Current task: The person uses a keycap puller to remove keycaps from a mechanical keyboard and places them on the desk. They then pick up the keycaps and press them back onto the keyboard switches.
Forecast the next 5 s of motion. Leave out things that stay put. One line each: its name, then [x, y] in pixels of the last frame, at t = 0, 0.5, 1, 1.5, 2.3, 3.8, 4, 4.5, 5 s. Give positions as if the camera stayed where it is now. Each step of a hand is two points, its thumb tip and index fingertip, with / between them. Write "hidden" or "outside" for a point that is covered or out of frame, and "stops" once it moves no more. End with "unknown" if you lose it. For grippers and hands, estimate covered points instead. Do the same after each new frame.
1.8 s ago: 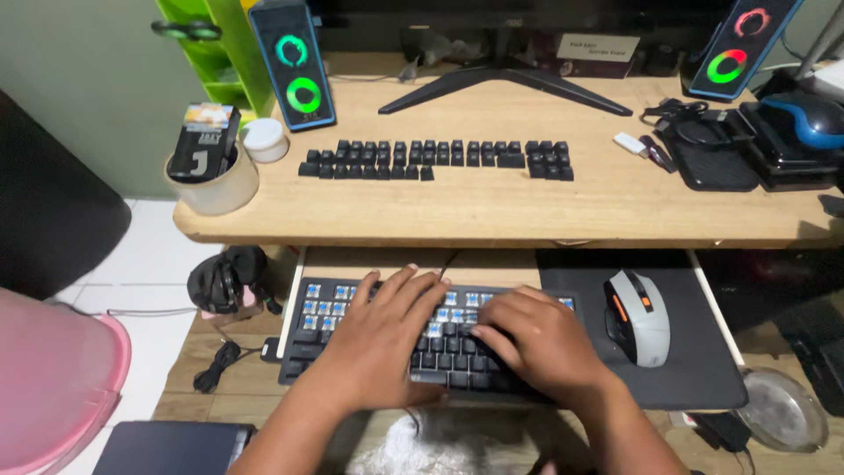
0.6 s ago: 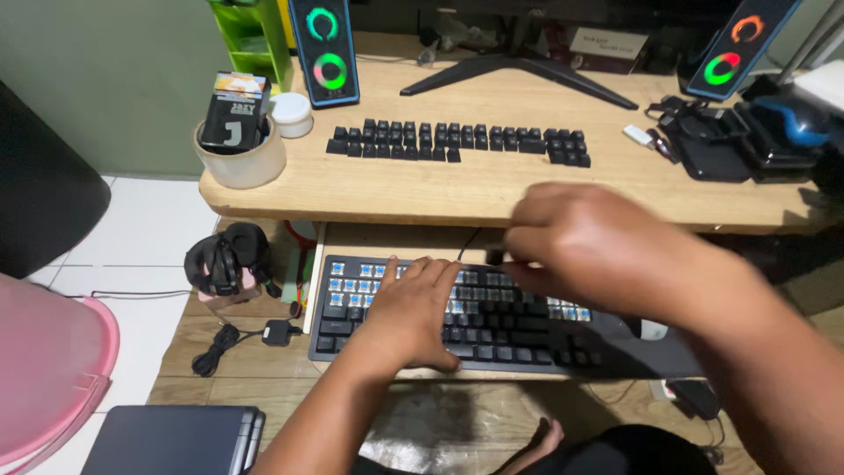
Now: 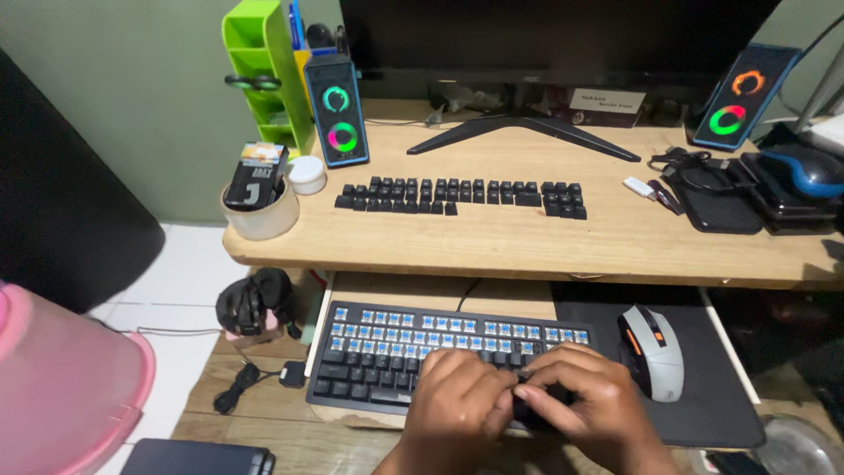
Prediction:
metal keycap puller: [522, 377] [560, 336] [568, 331] [563, 331] [549, 333] [511, 362] [517, 348] [578, 339] [581, 331]
small black keycap: [485, 317] [483, 316] [473, 220] [461, 205] stops
small black keycap: hidden hidden hidden hidden hidden [498, 370] [493, 355] [474, 203] [471, 201]
left hand: [509, 392]/[508, 378] [498, 304]/[496, 295] [470, 236]/[463, 212] [468, 215]/[468, 204] [455, 286]/[453, 236] [496, 380]/[497, 360] [499, 362]/[501, 340] [483, 213]/[472, 195] [468, 209]/[473, 198]
right hand: [522, 393]/[533, 386] [552, 350]/[568, 352] [566, 344]/[575, 346] [561, 343]/[573, 348] [548, 345]/[561, 343] [511, 376]/[525, 371] [518, 363]/[531, 362] [568, 348]/[581, 350] [575, 344]/[585, 346]

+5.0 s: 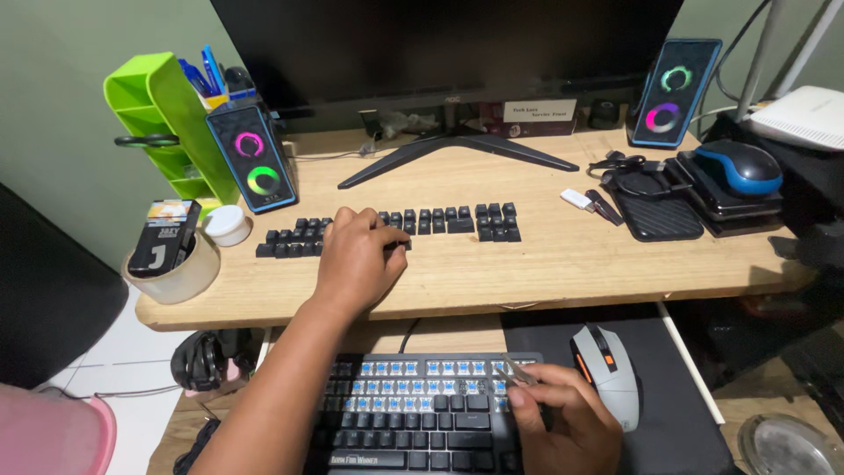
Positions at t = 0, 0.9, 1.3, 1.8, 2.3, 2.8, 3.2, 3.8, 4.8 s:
metal keycap puller: [517, 375] hidden hidden [474, 412] [477, 390] [542, 364] [539, 358] [538, 356] hidden
small black keycap: hidden hidden hidden [460, 420] [455, 394] [426, 247] stops
left hand: [400, 252]/[404, 241] outside/[415, 367] outside/[414, 363] [453, 453]/[438, 404] [459, 400]/[458, 379] [432, 256]/[422, 239] [423, 254]/[426, 240] [401, 252]/[406, 226] outside/[424, 362]
right hand: [511, 390]/[522, 391] [450, 428]/[453, 414] [452, 418]/[451, 407] [474, 439]/[490, 429] [479, 410]/[493, 405] [538, 380]/[546, 384] [539, 375]/[546, 378] [534, 374]/[545, 376] [472, 425]/[474, 415]

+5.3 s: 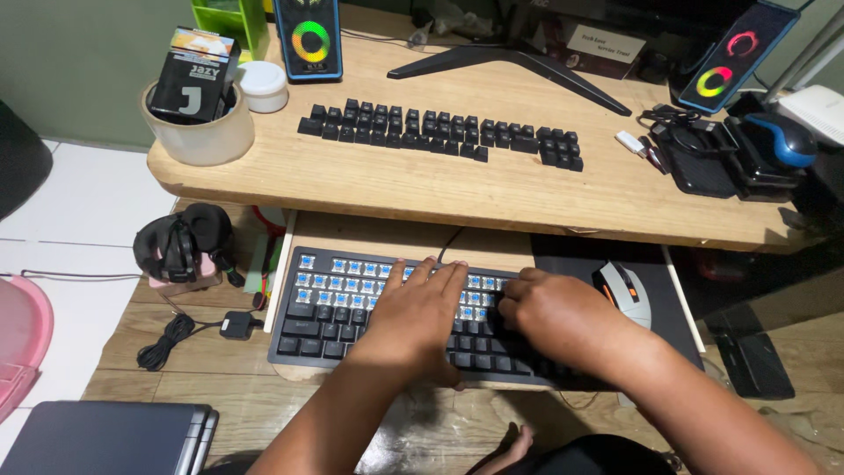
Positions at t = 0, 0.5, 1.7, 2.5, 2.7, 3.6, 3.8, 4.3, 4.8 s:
metal keycap puller: hidden [565, 275] [611, 277] [620, 269] [620, 267] hidden hidden hidden [571, 321]
small black keycap: hidden [549, 274] [500, 165] [489, 150] [491, 152] stops
medium-width black keycap: hidden hidden [535, 310] [535, 310] [535, 310] hidden hidden hidden [557, 320]
left hand: [455, 390]/[459, 263] [461, 388]/[461, 260] [527, 176]/[510, 155] [493, 160]/[495, 142] [495, 158]/[497, 145] [480, 392]/[490, 271] [474, 391]/[486, 272] [475, 390]/[479, 273] [528, 372]/[528, 290]
right hand: [517, 324]/[515, 315] [576, 302]/[585, 286] [608, 289]/[611, 294] [624, 283]/[622, 289] [622, 283]/[621, 286] [526, 331]/[532, 322] [534, 334]/[533, 326] [536, 329]/[532, 321] [571, 342]/[593, 338]

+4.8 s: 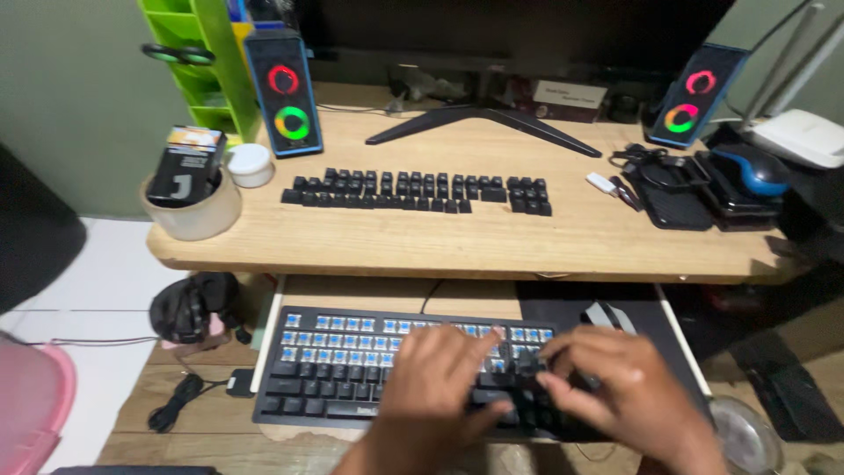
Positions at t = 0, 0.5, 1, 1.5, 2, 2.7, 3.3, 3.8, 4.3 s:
metal keycap puller: [542, 360] [550, 328] [594, 298] [607, 298] [597, 296] [583, 272] [492, 193] [506, 187] [510, 192]
medium-width black keycap: [526, 360] [539, 332] [522, 217] [502, 194] [509, 189] [513, 192] [503, 193] [496, 193] [502, 198]
left hand: [504, 414]/[496, 330] [538, 346]/[544, 314] [517, 237]/[506, 215] [484, 201]/[479, 188] [494, 198]/[487, 185] [348, 197]/[308, 147] [348, 202]/[310, 164] stops
right hand: [543, 382]/[565, 377] [541, 342]/[555, 340] [590, 312]/[604, 317] [604, 309]/[613, 313] [595, 308]/[603, 312] [596, 274]/[588, 283] [495, 199]/[504, 199] [512, 190]/[520, 200] [520, 191]/[524, 201]

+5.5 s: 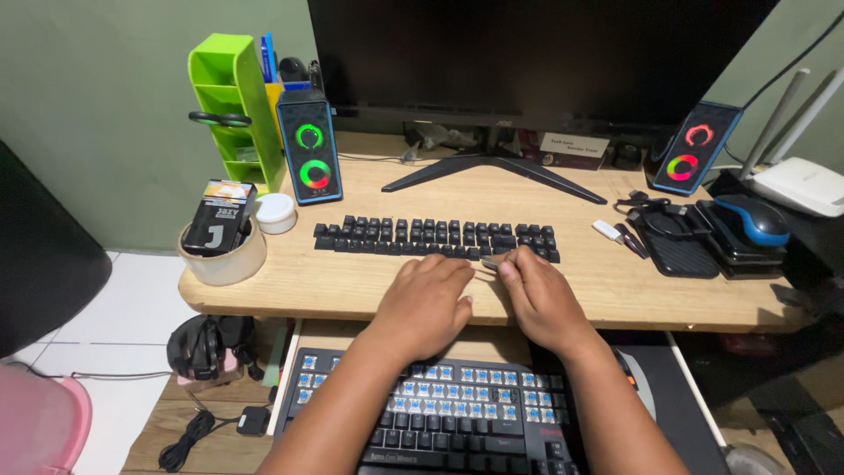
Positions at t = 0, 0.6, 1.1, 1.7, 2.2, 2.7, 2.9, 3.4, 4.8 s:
metal keycap puller: [489, 268] [500, 259] [548, 281] [520, 418] [333, 405] [321, 416] hidden hidden [366, 401]
wide black keycap: hidden hidden hidden [301, 411] [301, 411] hidden hidden hidden [369, 389]
left hand: [470, 299]/[470, 270] [475, 301]/[470, 269] [373, 366]/[356, 342] [340, 469]/[266, 420] outside/[266, 409] outside/[289, 413] outside/[290, 412] outside/[287, 408] [348, 447]/[300, 404]
right hand: [503, 264]/[509, 271] [513, 255]/[518, 265] [550, 292]/[551, 297] [521, 429]/[537, 417] [335, 426]/[351, 411] [328, 432]/[338, 415] [335, 432]/[336, 414] [325, 432]/[334, 409] [371, 412]/[398, 407]

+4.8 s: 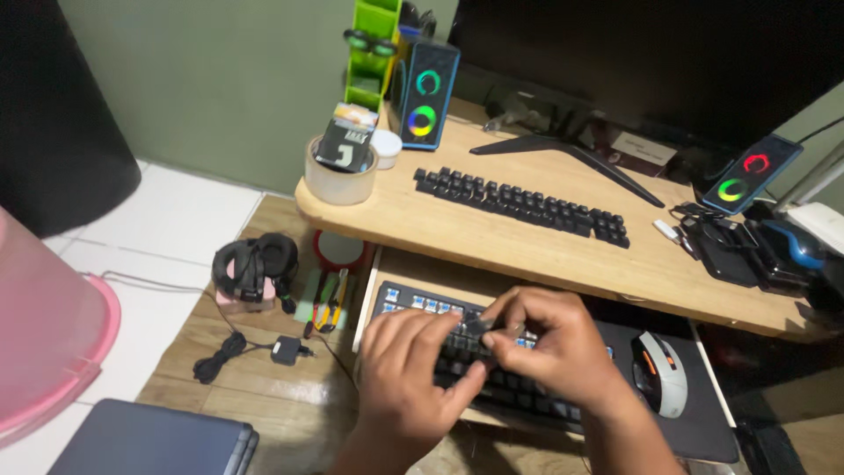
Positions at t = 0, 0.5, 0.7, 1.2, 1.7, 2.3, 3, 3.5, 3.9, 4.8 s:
metal keycap puller: [485, 332] [540, 333] [550, 374] [544, 381] [536, 382] [423, 343] [454, 368] [479, 387] [515, 407] [537, 390]
wide black keycap: [473, 327] [477, 328] [426, 218] [410, 207] [412, 202] [428, 199] [428, 199] [428, 199] [428, 199] hidden
small black keycap: hidden hidden hidden hidden hidden hidden hidden [465, 386] [459, 326] [449, 220]
left hand: [474, 366]/[447, 319] [492, 336]/[482, 307] [451, 237]/[431, 217] [433, 215]/[408, 203] [441, 210]/[410, 196] [427, 399]/[385, 308] [427, 391]/[381, 300] [458, 422]/[435, 380] [505, 434]/[508, 405] [455, 225]/[446, 213]
right hand: [490, 342]/[517, 342] [535, 350]/[543, 354] [545, 375]/[553, 387] [543, 385]/[555, 392] [530, 390]/[545, 393] [423, 355]/[434, 344] [420, 355]/[421, 341] [478, 399]/[496, 401] [513, 423]/[521, 420] [532, 401]/[542, 404]

